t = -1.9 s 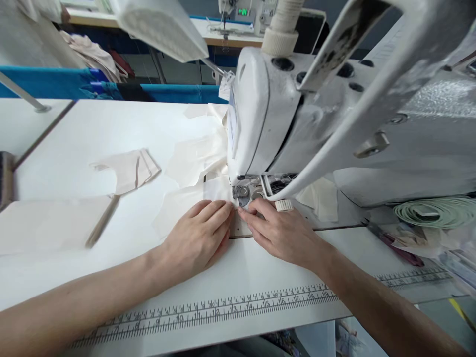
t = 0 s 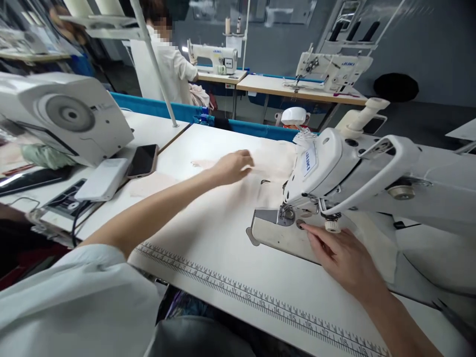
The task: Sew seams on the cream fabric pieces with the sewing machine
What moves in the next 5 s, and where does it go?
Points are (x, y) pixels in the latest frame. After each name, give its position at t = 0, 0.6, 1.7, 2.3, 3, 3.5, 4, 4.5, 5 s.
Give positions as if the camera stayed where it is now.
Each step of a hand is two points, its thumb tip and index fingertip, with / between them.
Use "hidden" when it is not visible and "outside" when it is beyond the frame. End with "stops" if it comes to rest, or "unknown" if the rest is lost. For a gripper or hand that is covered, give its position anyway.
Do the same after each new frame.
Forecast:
small pale pink fabric piece: hidden (206, 173) (260, 232) (270, 235) (267, 235) (265, 235) (264, 235) hidden hidden
long cream fabric panel: hidden hidden hidden (168, 188) (182, 217) (202, 244) (209, 262) (270, 240) (272, 232)
left hand: (249, 169)/(252, 168) (207, 177)/(204, 180) (264, 265)/(275, 251) (205, 206)/(206, 209) (192, 210)/(189, 215) (218, 308)/(233, 262) (213, 292)/(225, 294) (278, 227)/(273, 234) (270, 218)/(270, 222)
right hand: (312, 235)/(301, 229) (306, 238)/(296, 229) (280, 252)/(273, 235) (288, 249)/(280, 233) (292, 248)/(281, 234) (288, 258)/(275, 244) (257, 339)/(236, 334) (284, 269)/(267, 263) (285, 255)/(274, 253)

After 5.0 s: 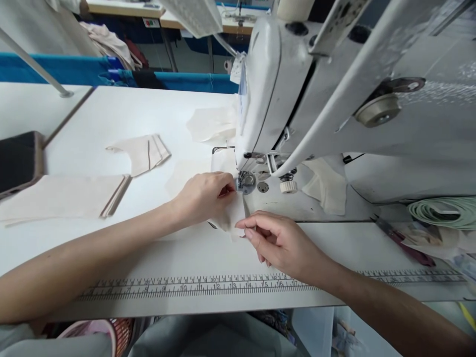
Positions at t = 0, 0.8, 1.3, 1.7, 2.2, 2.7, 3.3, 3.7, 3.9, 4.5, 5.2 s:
long cream fabric panel: (225, 213) (228, 216) (227, 215) (211, 211) (214, 214) (216, 213) (209, 214) stops
sheer cream lining piece: hidden hidden hidden hidden hidden hidden (326, 178) (341, 183) (340, 181) (341, 184) (450, 228)
left hand: (227, 192)/(229, 196) (234, 192)/(229, 195) (234, 191)/(231, 194) (198, 188)/(201, 184) (212, 233)/(224, 227) (211, 238)/(224, 229) (265, 257)/(288, 253) (333, 214)/(345, 210) (325, 200)/(331, 195) (327, 202)/(330, 192) (354, 202)/(354, 199)
right hand: (246, 231)/(236, 231) (252, 222)/(241, 227) (246, 209)/(242, 200) (245, 209)/(240, 199) (249, 208)/(240, 198) (247, 212)/(237, 199) (338, 201)/(341, 198) (352, 196)/(343, 202) (341, 202)/(341, 200) (358, 197)/(346, 203) outside

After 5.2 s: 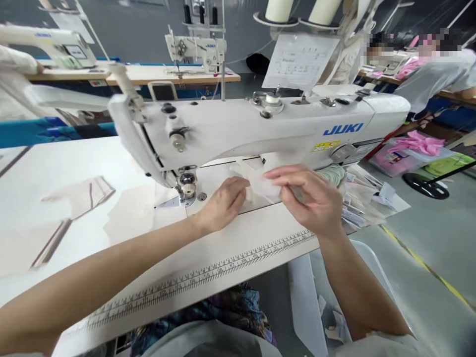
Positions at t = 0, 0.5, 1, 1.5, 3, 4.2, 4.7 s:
long cream fabric panel: (154, 232) (154, 232) (154, 232) (157, 236) (159, 236) (155, 221) (156, 217)
sheer cream lining piece: (262, 186) (172, 246) (161, 235) (169, 225) (176, 227) (176, 221) (177, 218)
left hand: (247, 189)/(255, 187) (176, 235)/(171, 247) (165, 217)/(163, 225) (170, 207)/(171, 209) (173, 207)/(173, 210) (174, 229)/(177, 212) (173, 224)/(179, 208)
right hand: (280, 189)/(271, 187) (199, 245)/(178, 255) (173, 249)/(163, 255) (177, 235)/(173, 241) (187, 222)/(184, 214) (185, 216)/(181, 208) (186, 213)/(183, 204)

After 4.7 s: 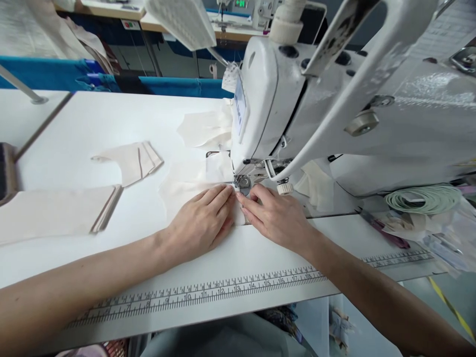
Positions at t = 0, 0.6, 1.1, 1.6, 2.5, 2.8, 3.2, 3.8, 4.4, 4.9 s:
left hand: (233, 218)/(235, 198) (232, 218)/(234, 198) (232, 215)/(236, 194) (233, 216)/(236, 195) (232, 216)/(236, 194) (232, 226)/(237, 218) (231, 222)/(236, 218) (236, 220)/(239, 216) stops
right hand: (245, 206)/(238, 193) (246, 204)/(238, 193) (255, 193)/(254, 188) (262, 185)/(265, 187) (263, 192)/(264, 196) (257, 207)/(253, 209) (256, 221)/(248, 219) (254, 232)/(245, 221) (254, 233)/(246, 226) (256, 232)/(246, 227)

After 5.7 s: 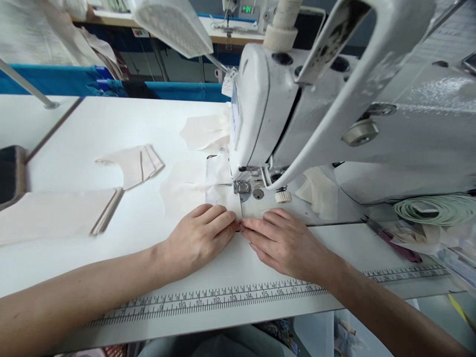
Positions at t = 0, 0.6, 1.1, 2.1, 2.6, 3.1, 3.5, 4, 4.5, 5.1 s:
long cream fabric panel: (201, 200) (197, 187) (197, 185) (198, 183) (198, 183) (198, 184) (198, 185) (197, 188) (197, 181) (196, 179)
sheer cream lining piece: (228, 204) (222, 188) (221, 185) (223, 183) (222, 183) (222, 185) (223, 186) (222, 188) (221, 181) (220, 178)
left hand: (233, 227)/(237, 226) (230, 212)/(234, 209) (233, 206)/(235, 204) (231, 204)/(234, 204) (231, 208)/(236, 205) (233, 212)/(236, 209) (232, 214)/(236, 210) (234, 226)/(237, 211) (229, 213)/(236, 202) (230, 207)/(235, 195)
right hand: (252, 240)/(240, 231) (250, 223)/(237, 214) (251, 219)/(239, 211) (248, 221)/(240, 209) (250, 220)/(243, 214) (255, 219)/(245, 210) (252, 219)/(241, 210) (251, 218)/(239, 207) (249, 212)/(239, 197) (261, 187)/(263, 197)

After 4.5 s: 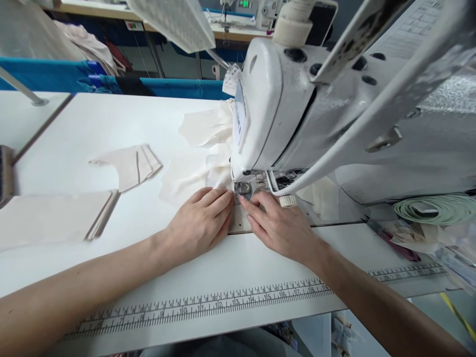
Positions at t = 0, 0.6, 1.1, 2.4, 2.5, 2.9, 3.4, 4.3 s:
long cream fabric panel: (197, 183) (196, 182) (198, 159) (206, 160) stops
sheer cream lining piece: (222, 182) (221, 180) (218, 162) hidden hidden hidden hidden hidden
small pale pink fabric piece: hidden hidden hidden (117, 173) (116, 174) (116, 174) (115, 173) (140, 248)
left hand: (230, 215)/(237, 204) (231, 209)/(236, 196) (216, 176)/(218, 171) (121, 182)/(123, 189) (122, 183)/(124, 188) (123, 184)/(127, 191) (124, 184)/(126, 184) (141, 220)/(143, 225)
right hand: (250, 214)/(240, 198) (263, 189)/(265, 198) (268, 195)/(264, 196) (264, 207)/(254, 198) (265, 207)/(254, 198) (265, 208)/(253, 200) (265, 210)/(252, 200) (263, 216)/(249, 208)

